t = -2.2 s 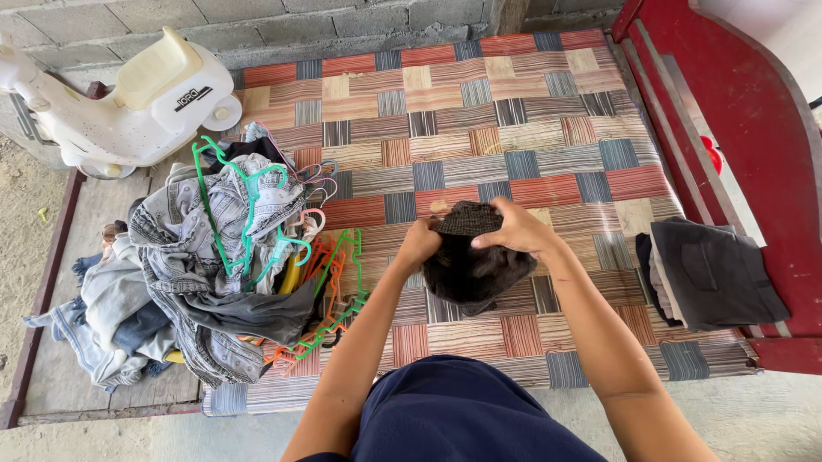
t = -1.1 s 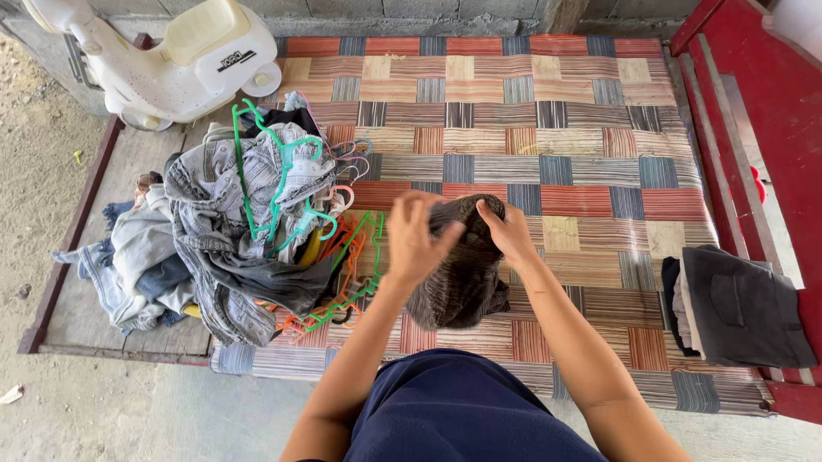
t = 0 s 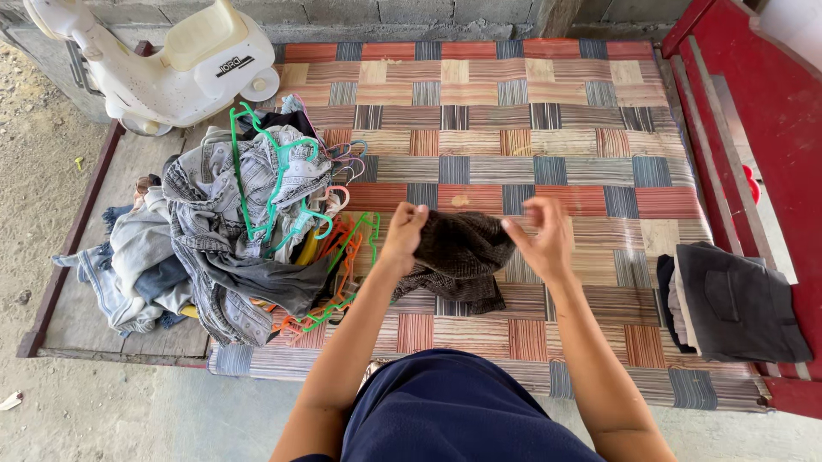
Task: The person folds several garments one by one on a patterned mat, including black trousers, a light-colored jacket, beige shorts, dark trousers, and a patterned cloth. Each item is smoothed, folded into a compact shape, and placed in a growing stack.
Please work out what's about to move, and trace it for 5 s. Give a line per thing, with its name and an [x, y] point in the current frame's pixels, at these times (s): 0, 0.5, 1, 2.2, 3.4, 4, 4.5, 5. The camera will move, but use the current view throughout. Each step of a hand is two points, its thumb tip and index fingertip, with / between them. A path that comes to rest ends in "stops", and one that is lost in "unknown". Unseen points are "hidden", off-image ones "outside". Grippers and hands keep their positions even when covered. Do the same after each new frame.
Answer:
dark brown knit trousers: [460, 257] [447, 278] [466, 261] [457, 272] [462, 266] [466, 263] [454, 259] [457, 269]
left hand: [419, 206]/[418, 216] [432, 218]/[428, 226] [440, 228]/[439, 220] [445, 236]/[444, 235] [452, 253]/[447, 243] [459, 237]/[455, 229] [431, 220]/[438, 222] [448, 229]/[451, 227]
right hand: [505, 226]/[518, 214] [473, 277]/[471, 278] [503, 232]/[524, 233] [458, 255]/[454, 256] [475, 287]/[473, 273] [496, 234]/[490, 228] [500, 246]/[491, 239] [469, 256]/[454, 262]

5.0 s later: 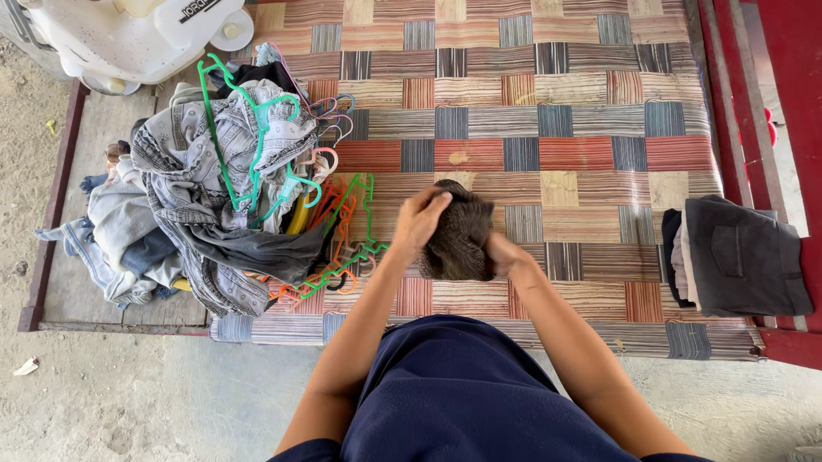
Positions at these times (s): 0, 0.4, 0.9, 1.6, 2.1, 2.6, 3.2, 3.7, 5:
dark brown knit trousers: [457, 236] [555, 229] [525, 220] [492, 157] [481, 228] [494, 238] [464, 244] [494, 228] [482, 226]
left hand: [448, 197]/[450, 193] [416, 220]/[409, 208] [434, 201]/[430, 215] [450, 162]/[438, 161] [462, 211]/[460, 201] [467, 267]/[453, 232] [486, 206]/[471, 198] [451, 211]/[434, 168] [487, 195]/[485, 194]
right hand: [471, 222]/[455, 227] [694, 207]/[688, 211] [486, 218]/[485, 197] [527, 130]/[506, 132] [519, 168]/[495, 174] [526, 191]/[515, 184] [477, 260]/[498, 212] [538, 179]/[518, 181] [511, 215]/[513, 201]

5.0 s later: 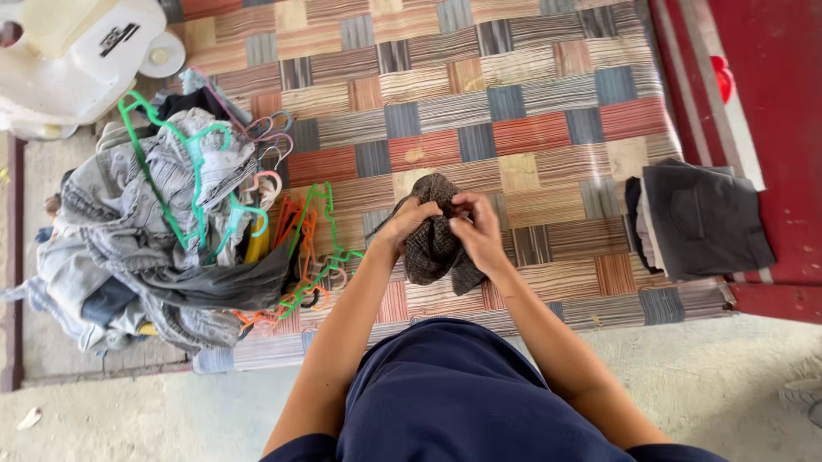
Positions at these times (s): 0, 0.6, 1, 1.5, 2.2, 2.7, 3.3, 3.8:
dark brown knit trousers: [434, 237] [405, 225] [401, 226] [411, 202] [411, 227] [414, 241] [403, 240] [510, 128]
left hand: [433, 204]/[434, 201] [359, 219]/[371, 207] [342, 224]/[355, 214] [339, 214]/[318, 215] [356, 210]/[359, 209] [384, 222]/[392, 214] [350, 225]/[350, 211] [391, 234]/[391, 216]
right hand: [460, 223]/[460, 207] [397, 218]/[398, 226] [395, 239]/[392, 226] [465, 139]/[468, 145] [432, 211]/[438, 205] [385, 242]/[381, 238] [420, 224]/[418, 225] [615, 78]/[622, 70]

